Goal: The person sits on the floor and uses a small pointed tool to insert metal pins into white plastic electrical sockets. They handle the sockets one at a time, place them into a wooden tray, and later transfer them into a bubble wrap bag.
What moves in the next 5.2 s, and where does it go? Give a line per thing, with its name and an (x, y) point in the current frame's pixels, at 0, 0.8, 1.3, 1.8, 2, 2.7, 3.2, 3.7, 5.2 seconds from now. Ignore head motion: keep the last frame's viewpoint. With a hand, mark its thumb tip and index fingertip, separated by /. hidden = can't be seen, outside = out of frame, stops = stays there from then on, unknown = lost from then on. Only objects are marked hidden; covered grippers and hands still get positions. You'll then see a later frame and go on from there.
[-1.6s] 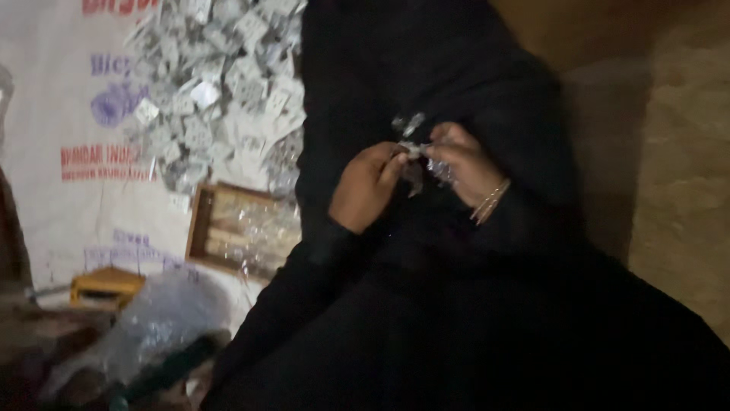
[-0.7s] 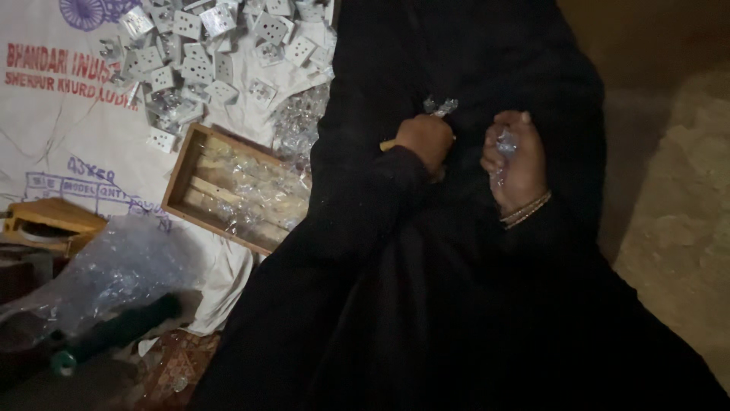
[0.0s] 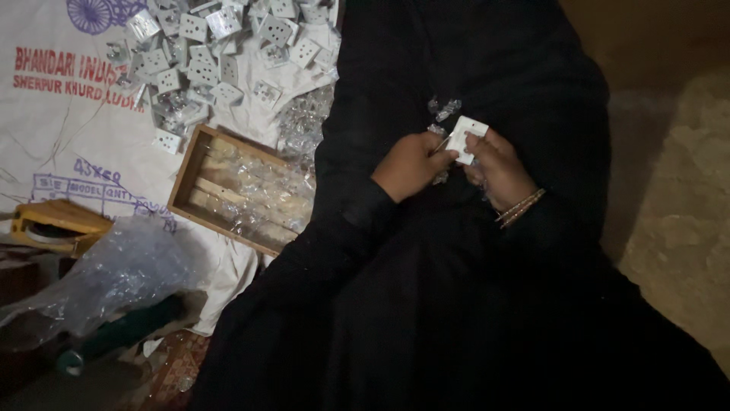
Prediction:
wooden-handled screwdriver: (438, 146) (408, 154) (438, 157) (515, 105) (525, 96) (520, 120) (518, 124) (520, 114) (499, 121)
left hand: (451, 155)/(441, 164) (411, 160)/(411, 170) (440, 113)/(442, 117) (453, 81)/(445, 66) (457, 79)/(456, 76) (451, 155)/(446, 149) (454, 181)/(445, 181) (446, 196)/(439, 197) (298, 175)/(285, 155)
right hand: (472, 135)/(459, 137) outside (434, 152)/(441, 154) (503, 99)/(501, 104) (506, 93)/(504, 97) (505, 115)/(502, 120) (502, 121)/(501, 124) (502, 112)/(501, 115) (477, 116)/(485, 119)

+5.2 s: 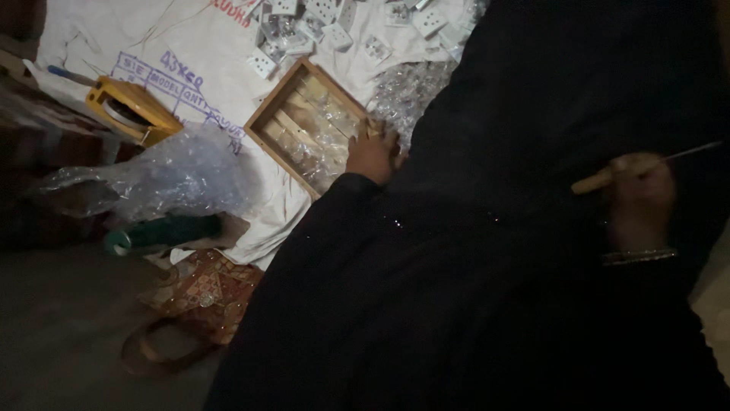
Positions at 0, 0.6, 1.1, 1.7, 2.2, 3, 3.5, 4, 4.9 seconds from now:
wooden-handled screwdriver: (639, 168) (622, 175) (596, 199) (499, 254) (478, 268) (463, 231) (447, 222) (443, 222) (439, 229)
small wad of clear wrappers: hidden hidden hidden (481, 281) (473, 288) (450, 254) (437, 247) (433, 247) (428, 255)
left hand: (405, 152)/(397, 129) (377, 180)/(375, 152) (364, 176)/(364, 171) (324, 215)/(316, 194) (441, 302)/(480, 298) (240, 176)/(242, 168) (256, 171)/(254, 165) (244, 161)/(252, 156) (218, 157)/(215, 156)
right hand: (618, 156)/(622, 161) (593, 168)/(597, 171) (572, 192)/(574, 192) (527, 246)/(485, 240) (504, 269)/(468, 258) (466, 218)/(450, 218) (448, 212)/(436, 212) (445, 216)/(433, 214) (440, 221)/(427, 221)

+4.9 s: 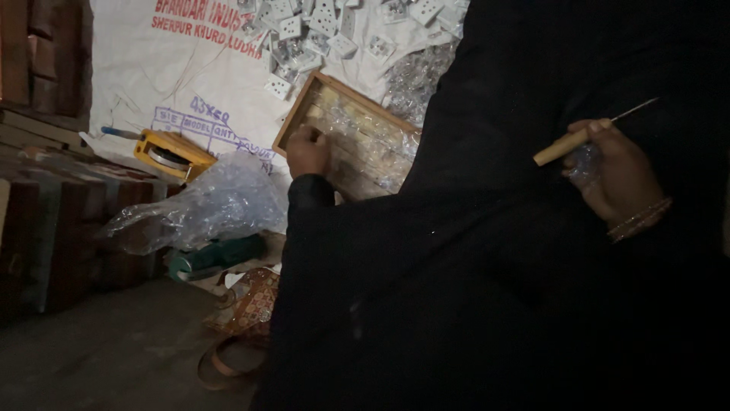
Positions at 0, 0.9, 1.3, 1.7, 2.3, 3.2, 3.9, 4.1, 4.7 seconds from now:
left hand: (324, 122)/(319, 123) (372, 106)/(375, 100) (402, 84)/(395, 76) (324, 143)/(318, 136) (341, 166)/(339, 160) (327, 155)/(315, 150) (332, 149)/(327, 151) (339, 157)/(332, 148) (290, 148)/(271, 137)

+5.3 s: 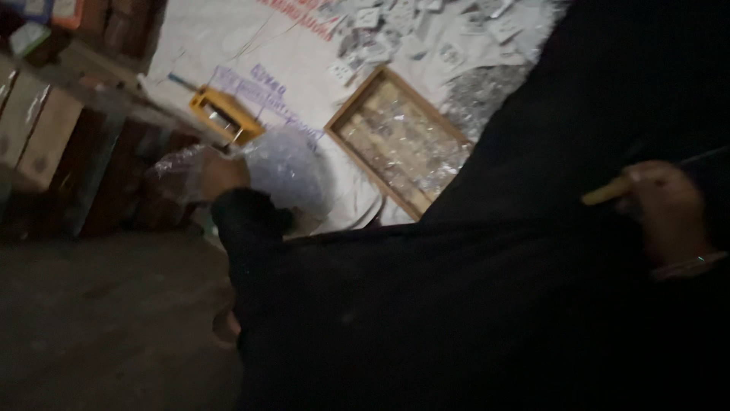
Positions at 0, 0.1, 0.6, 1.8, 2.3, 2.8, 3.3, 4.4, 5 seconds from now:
wooden-handled screwdriver: (636, 180) (635, 184) (727, 211) (713, 313) (697, 242) (666, 235) (657, 257) (707, 328) (668, 317)
clear plastic bag: (265, 174) (272, 168) (377, 88) outside outside outside outside (715, 226) (661, 212)
left hand: (235, 156)/(210, 149) (234, 151)/(220, 138) (341, 51)/(350, 19) (646, 242)/(676, 182) (666, 341)/outside (638, 308)/(674, 290) (628, 314)/(615, 279) (686, 256)/(681, 241) (595, 242)/(609, 214)
right hand: (634, 172)/(631, 175) (624, 172)/(619, 178) (705, 191)/(705, 171) (693, 293)/(691, 254) outside/(708, 215) (708, 248)/(669, 197) (702, 277)/(654, 230) outside (700, 277)/(707, 267)

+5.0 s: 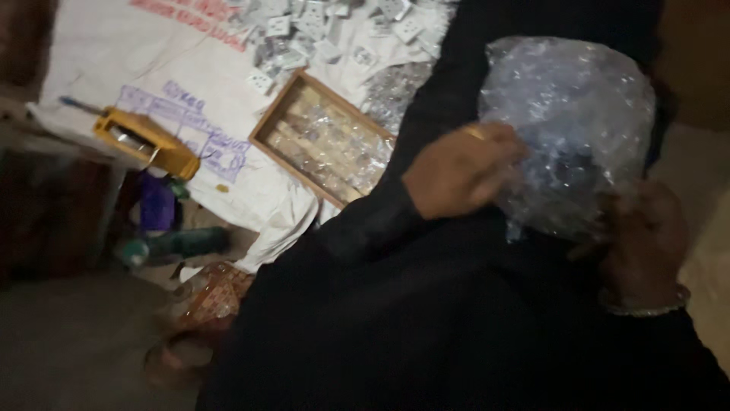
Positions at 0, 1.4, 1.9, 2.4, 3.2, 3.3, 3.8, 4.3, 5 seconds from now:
clear plastic bag: (567, 131) (560, 154) (506, 136) (480, 130) (501, 140) (506, 141) (507, 154) (531, 162) (648, 180)
heap of clear plastic wrappers: (336, 143) (336, 143) (324, 143) (332, 161) (345, 182) (342, 179) (278, 139) (492, 181) hidden
left hand: (517, 177)/(524, 147) (513, 180)/(513, 162) (314, 106)/(282, 83) (353, 174)/(337, 148) (341, 178)/(335, 174) (337, 175)/(336, 162) (292, 135)/(291, 123) (487, 183)/(516, 156) (588, 150)/(600, 126)
right hand: (613, 202)/(616, 192) (604, 223)/(605, 222) (560, 216)/(549, 212) (546, 202)/(538, 201) (558, 211)/(558, 201) (561, 214)/(565, 201) (560, 224)/(573, 211) (541, 227)/(551, 211) (580, 260)/(574, 253)

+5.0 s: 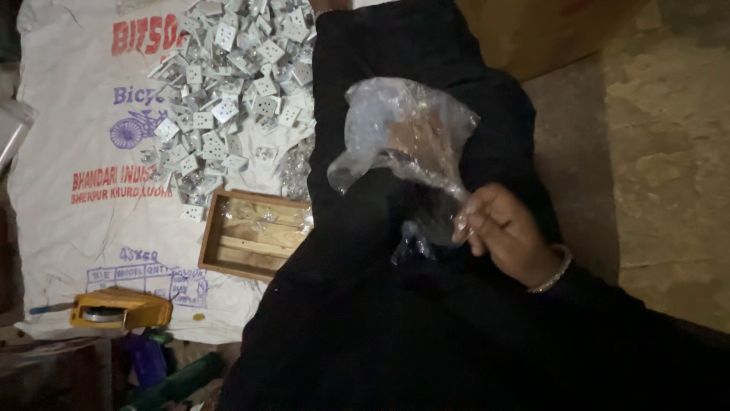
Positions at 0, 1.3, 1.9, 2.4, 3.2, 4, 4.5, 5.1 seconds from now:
clear plastic bag: (405, 148) (408, 157) (401, 164) (405, 151) (407, 154) (406, 152) (393, 154) (393, 153)
left hand: (446, 128)/(447, 106) (444, 201)/(448, 184) (389, 306)/(407, 281) (436, 203)/(436, 199) (448, 202)/(443, 170) (245, 190)/(233, 190) (227, 197)/(198, 190) (286, 228)/(286, 215)
right hand: (474, 218)/(467, 214) (487, 196)/(481, 193) (484, 199)/(479, 196) (479, 203)/(477, 200) (475, 219)/(473, 213) (486, 194)/(490, 190) (466, 198)/(473, 209) (468, 200)/(469, 203)

